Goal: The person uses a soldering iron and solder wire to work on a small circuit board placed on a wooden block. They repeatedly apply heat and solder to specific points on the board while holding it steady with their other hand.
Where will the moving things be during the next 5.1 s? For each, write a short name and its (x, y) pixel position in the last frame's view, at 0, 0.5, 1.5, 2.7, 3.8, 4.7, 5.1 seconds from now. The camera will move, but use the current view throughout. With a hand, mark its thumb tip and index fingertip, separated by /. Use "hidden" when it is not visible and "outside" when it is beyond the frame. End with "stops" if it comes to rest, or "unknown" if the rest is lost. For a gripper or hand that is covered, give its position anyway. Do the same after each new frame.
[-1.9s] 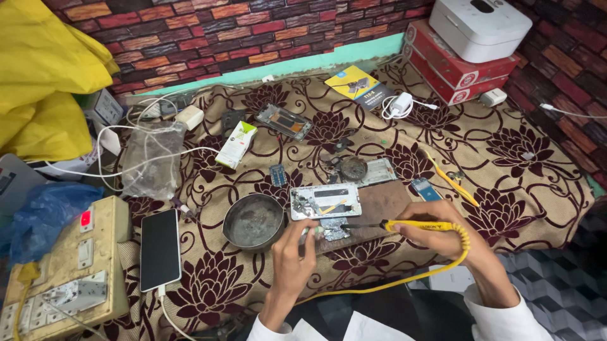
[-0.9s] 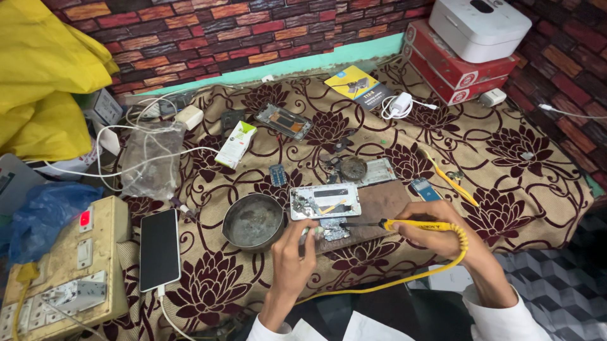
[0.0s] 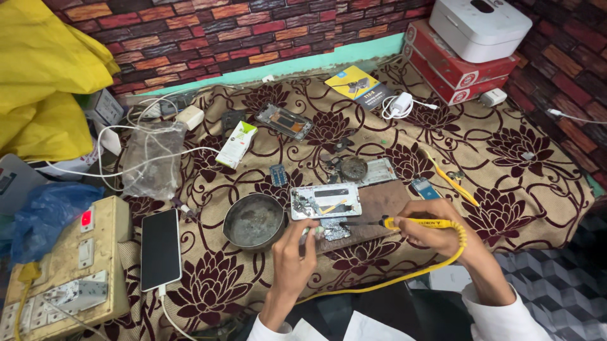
right hand: (400, 224)/(400, 232) (403, 212)/(407, 229) (407, 222)/(408, 234) (400, 230)/(399, 232) (398, 233)/(403, 236) (401, 222)/(408, 237) (401, 233)/(402, 236)

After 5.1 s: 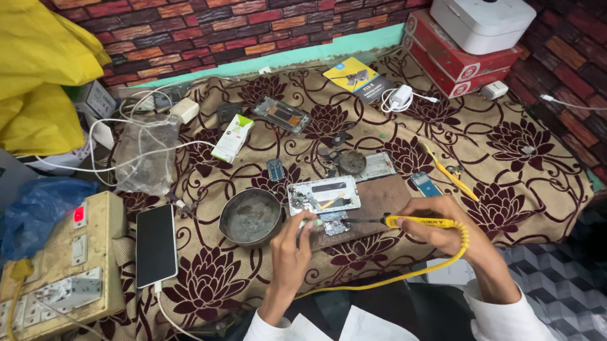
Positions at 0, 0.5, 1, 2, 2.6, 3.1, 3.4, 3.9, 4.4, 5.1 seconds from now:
right hand: (403, 226)/(403, 229) (406, 209)/(410, 224) (403, 219)/(404, 227) (406, 214)/(407, 223) (404, 215)/(405, 223) (407, 208)/(409, 221) (406, 211)/(405, 220) (407, 207)/(405, 216) (399, 218)/(401, 224) (408, 216)/(406, 223)

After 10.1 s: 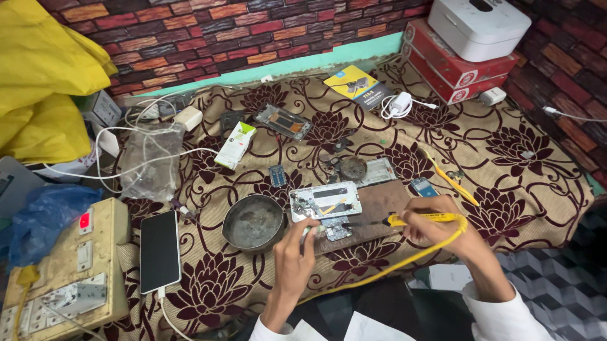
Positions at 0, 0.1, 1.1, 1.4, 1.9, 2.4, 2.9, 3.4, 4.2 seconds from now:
right hand: (406, 216)/(404, 226) (407, 214)/(406, 226) (406, 217)/(402, 224) (408, 220)/(402, 224) (406, 215)/(404, 226) (398, 232)/(396, 227) (407, 215)/(403, 225) (402, 224)/(400, 228) (403, 226)/(402, 233)

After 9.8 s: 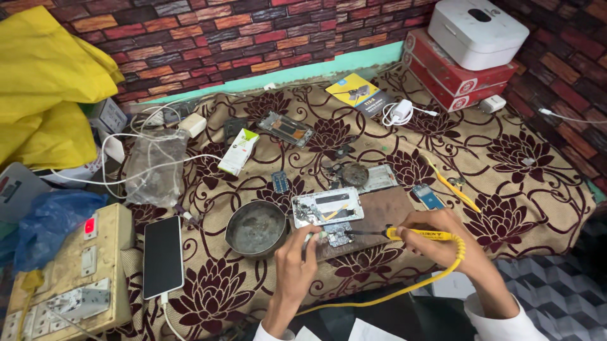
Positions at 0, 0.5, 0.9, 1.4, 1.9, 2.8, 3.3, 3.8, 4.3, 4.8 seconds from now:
right hand: (401, 233)/(402, 240) (400, 231)/(400, 236) (398, 236)/(399, 235) (406, 225)/(405, 234) (404, 229)/(405, 239) (402, 249)/(401, 232) (399, 242)/(404, 231) (402, 234)/(406, 243) (397, 239)/(399, 242) (405, 226)/(402, 237)

